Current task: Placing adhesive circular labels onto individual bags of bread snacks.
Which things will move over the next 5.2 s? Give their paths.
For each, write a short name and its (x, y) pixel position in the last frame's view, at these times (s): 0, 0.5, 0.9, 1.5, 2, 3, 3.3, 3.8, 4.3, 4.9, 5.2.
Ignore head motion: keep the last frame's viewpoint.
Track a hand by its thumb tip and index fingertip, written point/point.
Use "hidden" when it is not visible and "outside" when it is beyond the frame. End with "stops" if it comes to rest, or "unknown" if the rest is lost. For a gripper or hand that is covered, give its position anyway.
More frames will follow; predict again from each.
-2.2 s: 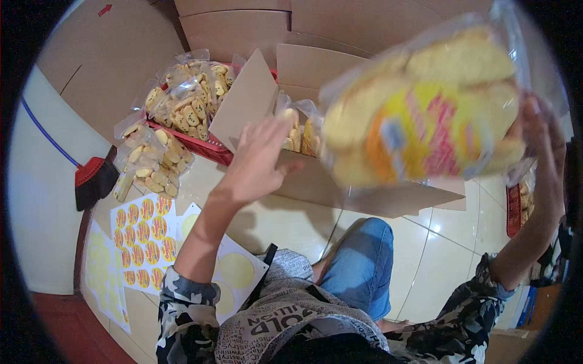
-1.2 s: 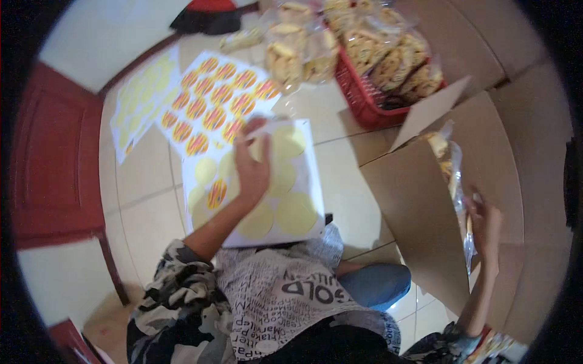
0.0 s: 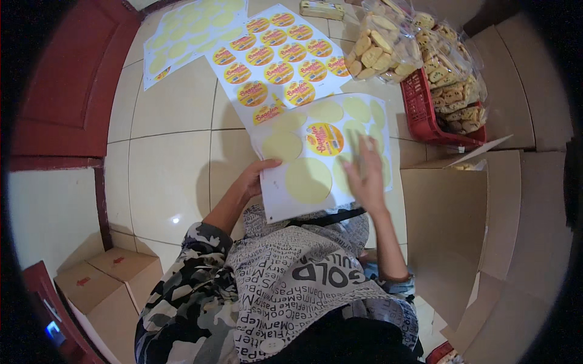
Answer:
nearly empty label backing sheet: (323, 155) (319, 159) (316, 162) (311, 168) (313, 163) (312, 164) (333, 157) (330, 160) (324, 163) stops
round yellow label: (324, 139) (339, 158) (349, 150) (351, 155) (352, 159) (375, 150) (346, 147) (333, 163) (335, 165) (345, 167) (272, 116)
left hand: (276, 161)/(285, 160) (279, 166)/(306, 159) (277, 166)/(306, 161) (275, 167)/(304, 160) (265, 170)/(286, 164) (261, 167)/(272, 166) (303, 133)/(295, 127) (330, 155)/(326, 148) (331, 156)/(329, 151) (338, 160)/(340, 159) (281, 124)/(270, 106)
right hand: (345, 164)/(363, 137) (315, 191)/(340, 140) (327, 189)/(342, 162) (335, 188)/(336, 166) (358, 163)/(348, 171) (389, 153)/(375, 151) (339, 166)/(340, 158) (355, 153)/(363, 139) (344, 152)/(350, 142) (341, 152)/(349, 141) (360, 155)/(378, 143)

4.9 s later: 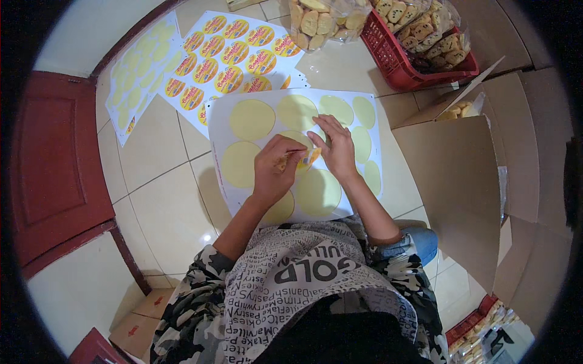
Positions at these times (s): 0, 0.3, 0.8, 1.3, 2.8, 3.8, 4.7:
nearly empty label backing sheet: (296, 155) (295, 152) (316, 146) (305, 146) (133, 62) (155, 62) (155, 62)
round yellow label: (305, 158) (225, 132) (197, 165) (181, 187) (185, 174) (286, 100) (455, 188)
clear bag of bread snacks: (311, 23) (311, 23) (311, 23) (311, 23) (311, 23) (311, 23) (319, 5)
left hand: (300, 151)/(301, 149) (230, 140)/(214, 128) (249, 167)/(211, 168) (215, 182)/(184, 187) (210, 184)/(189, 178) (196, 95)/(263, 68) (351, 32)/(314, 13)
right hand: (311, 135)/(316, 120) (331, 132)/(347, 112) (383, 174)/(404, 174) (369, 207)/(357, 207) (161, 65)/(172, 65) (354, 159)/(384, 121) (414, 190)/(421, 188)

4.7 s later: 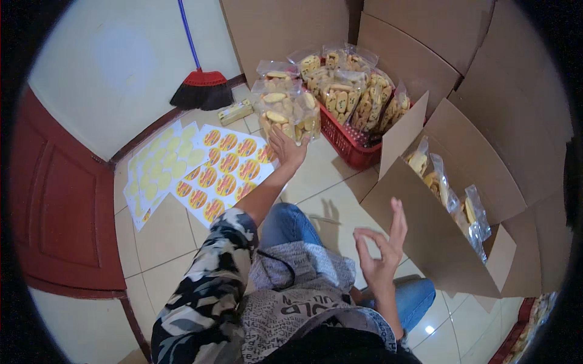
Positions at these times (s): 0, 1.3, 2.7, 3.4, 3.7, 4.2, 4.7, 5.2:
round yellow label: (394, 223) (309, 245) (285, 257) (287, 255) (290, 257) (287, 271) (284, 262) (284, 259)
clear bag of bread snacks: (281, 116) (284, 253) stops
left hand: (306, 133)/(278, 125) (254, 215)/(267, 217) (264, 265)/(264, 265) (265, 263)/(265, 263) (265, 263)/(263, 257) (263, 273)/(262, 274) (262, 268)/(263, 268) (262, 262)/(264, 263)
right hand: (358, 237)/(362, 233) (331, 252)/(324, 250) (306, 252)/(308, 253) (309, 249)/(311, 253) (311, 251)/(311, 253) (310, 262)/(306, 264) (308, 257)/(307, 258) (307, 252)/(310, 255)

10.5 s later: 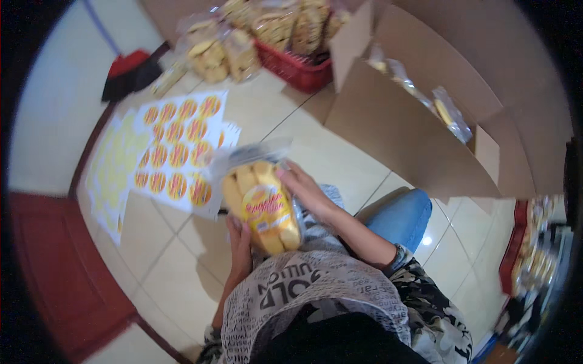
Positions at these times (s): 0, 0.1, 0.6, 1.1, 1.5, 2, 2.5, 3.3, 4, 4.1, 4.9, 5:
round yellow label: (266, 208) (276, 223) hidden hidden hidden (280, 115) (288, 111) stops
clear bag of bread snacks: (260, 200) (268, 202) (345, 204) (396, 177) (374, 167) (289, 103) (293, 95) stops
sheet of yellow round labels: (179, 146) (179, 146) (179, 146) (179, 146) (183, 148) (182, 145) (184, 130) (199, 143) (227, 153) stops
round yellow label: (200, 192) (200, 192) (200, 192) (200, 192) (203, 193) (203, 190) (206, 152) (217, 154) (247, 179) stops
round yellow label: hidden hidden hidden hidden hidden hidden hidden (188, 160) (213, 174) stops
left hand: (242, 222)/(236, 209) (260, 230)/(243, 206) (319, 202)/(313, 176) (228, 159)/(216, 154) (208, 207)/(197, 222) (212, 185)/(193, 193) (207, 155)/(192, 173) (211, 171)/(207, 166) (252, 198)/(248, 191) (252, 199)/(250, 192) stops
right hand: (278, 172)/(286, 162) (288, 176)/(288, 158) (385, 202)/(375, 178) (426, 194)/(427, 182) (415, 177)/(411, 170) (332, 109)/(330, 100) (320, 112)/(330, 91) (292, 165)/(291, 158) (263, 198)/(255, 184) (261, 197)/(255, 185) (262, 195)/(257, 189) (262, 195)/(257, 190)

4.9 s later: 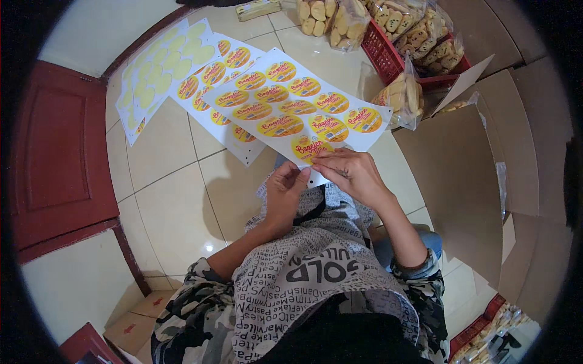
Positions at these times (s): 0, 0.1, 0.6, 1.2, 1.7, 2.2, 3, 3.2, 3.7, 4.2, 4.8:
sheet of yellow round labels: (296, 109) (296, 110) (296, 109) (298, 110) (298, 109) (293, 111) (288, 120) (286, 117) (280, 117) (235, 102) (254, 95)
round yellow label: (312, 149) (310, 150) (312, 152) (353, 122) (287, 145) (231, 148) (221, 133) (220, 133) (196, 140) (150, 161) (273, 87)
round yellow label: (280, 126) (279, 126) (280, 127) (280, 132) (280, 134) (280, 136) (273, 137) (269, 137) (343, 87) (366, 115) (341, 125)
left hand: (308, 170)/(311, 167) (306, 168)/(310, 166) (305, 170)/(309, 167) (298, 181)/(303, 186) (278, 161)/(286, 156) (280, 158)/(241, 154) (272, 158)/(229, 148) (273, 157)/(228, 149) (243, 155)/(204, 155) (187, 144)/(155, 159) (326, 124)/(275, 98)
right hand: (322, 171)/(319, 162) (321, 171)/(318, 163) (321, 170)/(319, 163) (377, 125)/(371, 130) (304, 172)/(307, 165) (291, 144)/(292, 118) (284, 147)/(280, 138) (287, 138)/(290, 137) (363, 98)/(348, 101) (386, 134)/(372, 127) (345, 154)/(378, 127)

